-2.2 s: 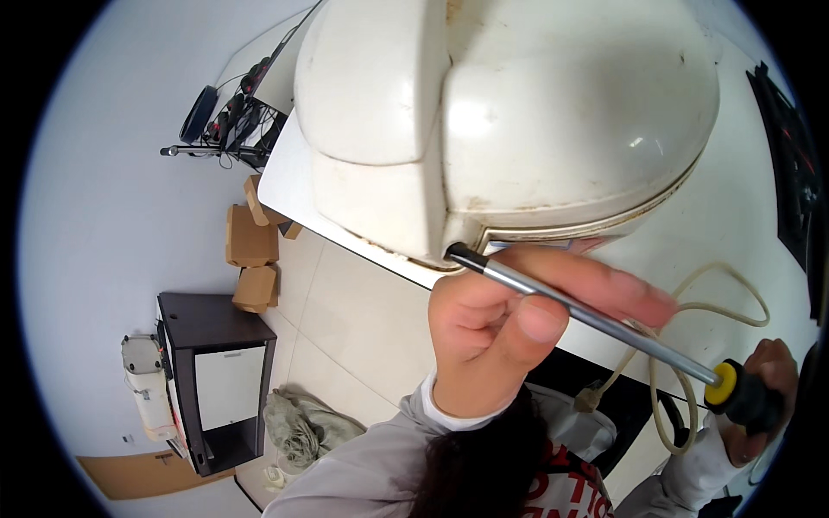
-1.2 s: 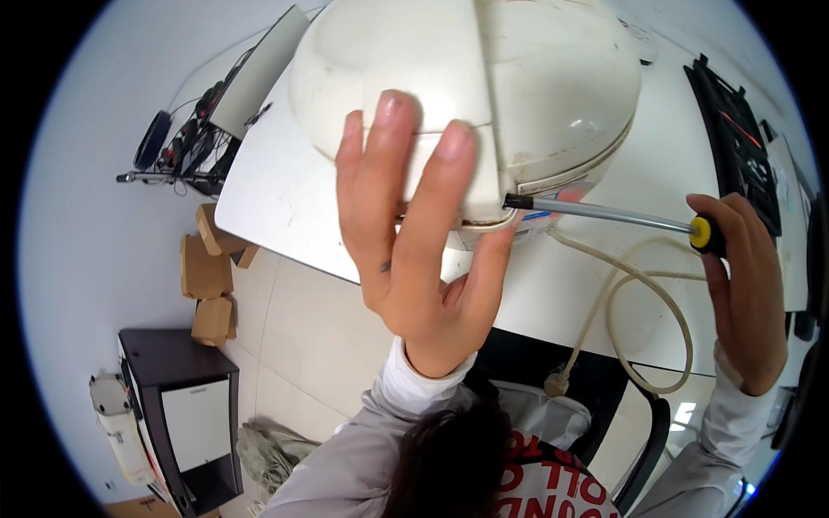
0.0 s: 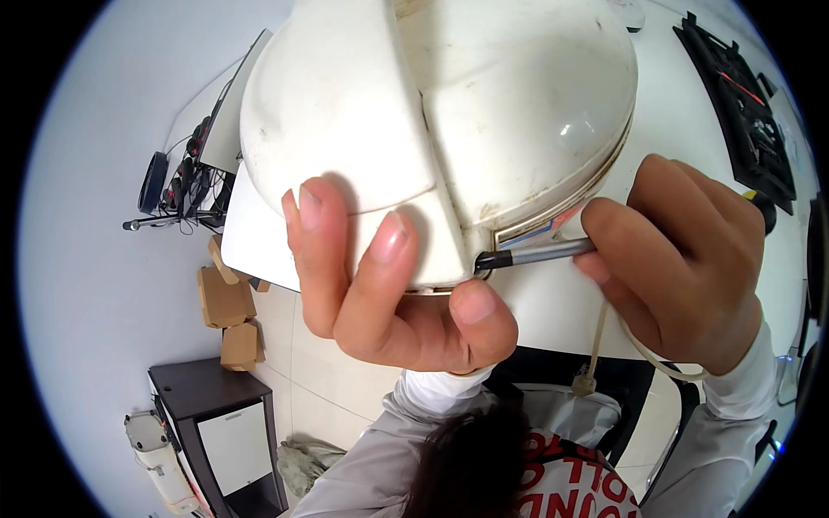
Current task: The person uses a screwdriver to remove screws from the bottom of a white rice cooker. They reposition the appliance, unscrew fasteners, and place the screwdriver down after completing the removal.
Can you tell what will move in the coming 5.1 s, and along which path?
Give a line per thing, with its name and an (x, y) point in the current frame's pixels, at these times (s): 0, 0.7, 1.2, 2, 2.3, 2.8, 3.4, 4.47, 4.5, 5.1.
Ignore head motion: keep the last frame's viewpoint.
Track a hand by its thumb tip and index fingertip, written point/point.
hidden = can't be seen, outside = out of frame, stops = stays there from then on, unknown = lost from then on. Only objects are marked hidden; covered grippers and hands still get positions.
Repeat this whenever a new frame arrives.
white rice cooker: (440, 129) (453, 133) (452, 138) (458, 139) (459, 138) (468, 140) (466, 136) (472, 141) (471, 142) (461, 139)
screwdriver with black and yellow handle: (635, 237) (620, 226) (610, 225) (607, 222) (607, 222) (579, 297) (626, 237) (627, 234) (626, 234) (632, 260)
left hand: (470, 297)/(344, 208) (531, 276)/(537, 283) (539, 270)/(567, 288) (539, 251)/(579, 286) (531, 238)/(575, 283) (475, 409)/(360, 202) (476, 287)/(377, 209) (532, 252)/(567, 282) (534, 248)/(568, 288) (554, 274)/(559, 306)
right hand: (566, 277)/(612, 213) (555, 278)/(607, 190) (565, 277)/(608, 191) (572, 272)/(612, 184) (572, 270)/(611, 183) (550, 334)/(598, 256) (579, 288)/(632, 226) (582, 266)/(625, 200) (580, 267)/(623, 200) (593, 303)/(642, 220)

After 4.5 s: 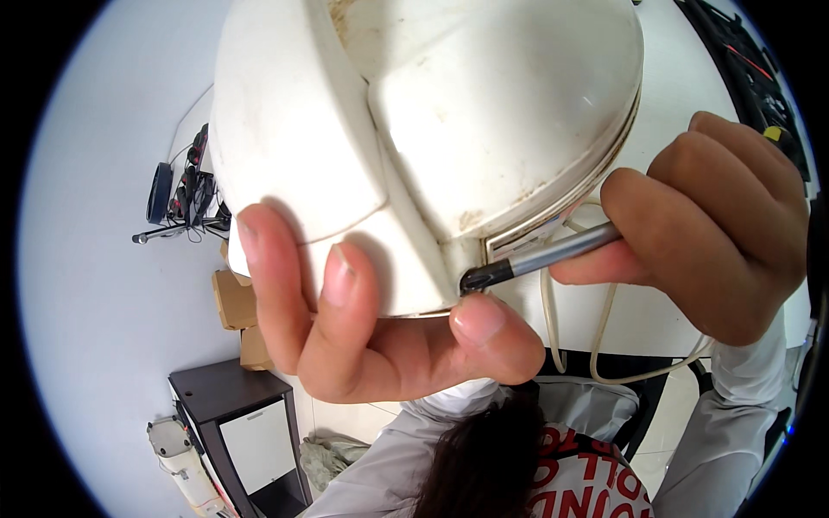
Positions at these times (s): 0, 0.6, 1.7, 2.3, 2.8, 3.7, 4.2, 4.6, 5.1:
white rice cooker: (425, 136) (416, 134) (415, 120) (438, 111) (375, 103) (346, 141) (440, 64) (435, 36) (375, 89)
screwdriver with black and yellow handle: (628, 227) (636, 256) (621, 219) (592, 303) (725, 225) (714, 410) (604, 426) (582, 432) (632, 406)
left hand: (517, 250)/(540, 310) (542, 278)/(527, 334) (496, 303)/(391, 260) (560, 285)/(351, 282) (467, 275)/(281, 302) (419, 281)/(318, 229) (446, 250)/(239, 233) (470, 218)/(389, 148) (529, 181)/(523, 139)
right hand: (578, 263)/(622, 187) (594, 304)/(646, 210) (565, 251)/(616, 183) (531, 340)/(602, 262) (726, 225)/(715, 205) (745, 387)/(717, 358) (617, 420)/(592, 409) (582, 460)/(555, 444) (609, 422)/(595, 411)

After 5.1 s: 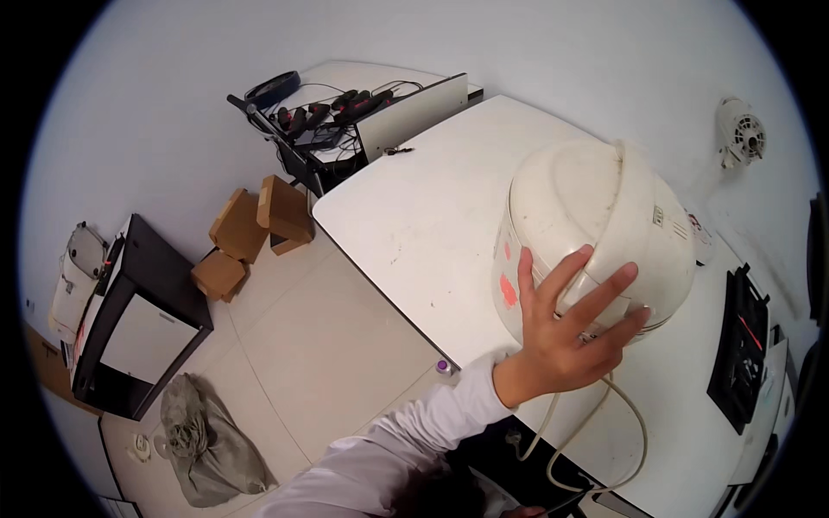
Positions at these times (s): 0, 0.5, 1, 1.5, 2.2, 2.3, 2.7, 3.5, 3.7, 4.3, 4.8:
white rice cooker: (593, 246) (599, 235) (589, 192) (562, 148) (559, 120) (557, 114) (566, 106) (558, 102) (555, 108) (551, 99) (551, 99)
screwdriver with black and yellow handle: (560, 503) (597, 494) (611, 494) (623, 478) (633, 463) (633, 461) (633, 465) (629, 438) (631, 435) (631, 440) (636, 440)
beige rice cooker power cord: (644, 440) (644, 440) (644, 440) (644, 440) (644, 440) (644, 440) (644, 440) (644, 440) (644, 440) (644, 440) (627, 291)
left hand: (615, 326)/(634, 310) (602, 323)/(615, 278) (588, 223)/(586, 177) (556, 156)/(555, 119) (563, 122)/(572, 91) (557, 117)/(565, 87) (563, 108)/(571, 79) (539, 93)/(551, 69) (537, 120)/(544, 83) (433, 427)/(428, 417) (504, 451)/(516, 443)
right hand: outside/(513, 509) (604, 493)/(594, 483) (617, 497)/(609, 487) (632, 479)/(619, 470) (644, 458)/(646, 448) (643, 458)/(646, 445) (639, 465)/(646, 451) (638, 435)/(633, 415) (639, 433)/(632, 413) (639, 437)/(633, 424) (644, 438)/(636, 427)

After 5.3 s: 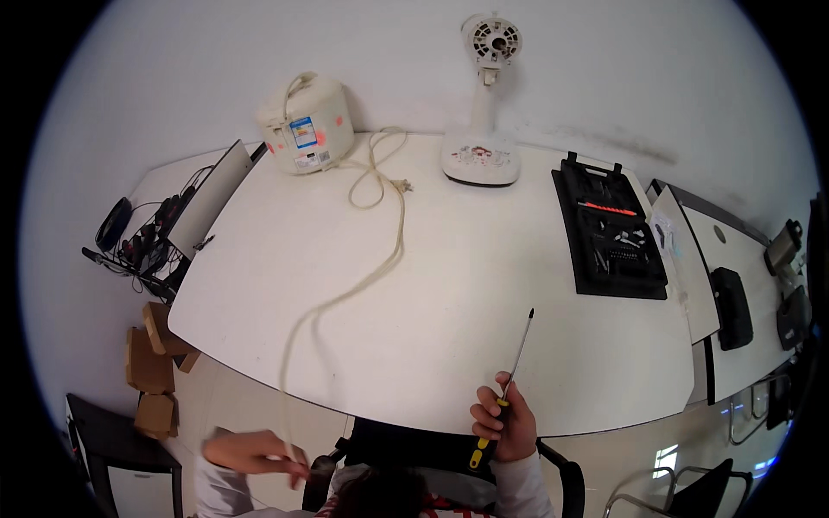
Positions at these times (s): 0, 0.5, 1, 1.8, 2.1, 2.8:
screwdriver with black and yellow handle: (505, 391) (506, 393) (512, 395) (519, 392) stops
beige rice cooker power cord: (376, 275) (278, 174) (306, 188) (322, 199) stops
left hand: (299, 471)/(307, 478) (167, 216)/(179, 231) (233, 181)/(239, 189) (257, 208)/(253, 214) (260, 217)/(257, 219) (251, 216)/(243, 199)
right hand: (516, 382)/(499, 379) (519, 384)/(500, 384) (524, 387)/(507, 386) (529, 384)/(516, 376) (531, 383)/(520, 374) (534, 388)/(523, 382)

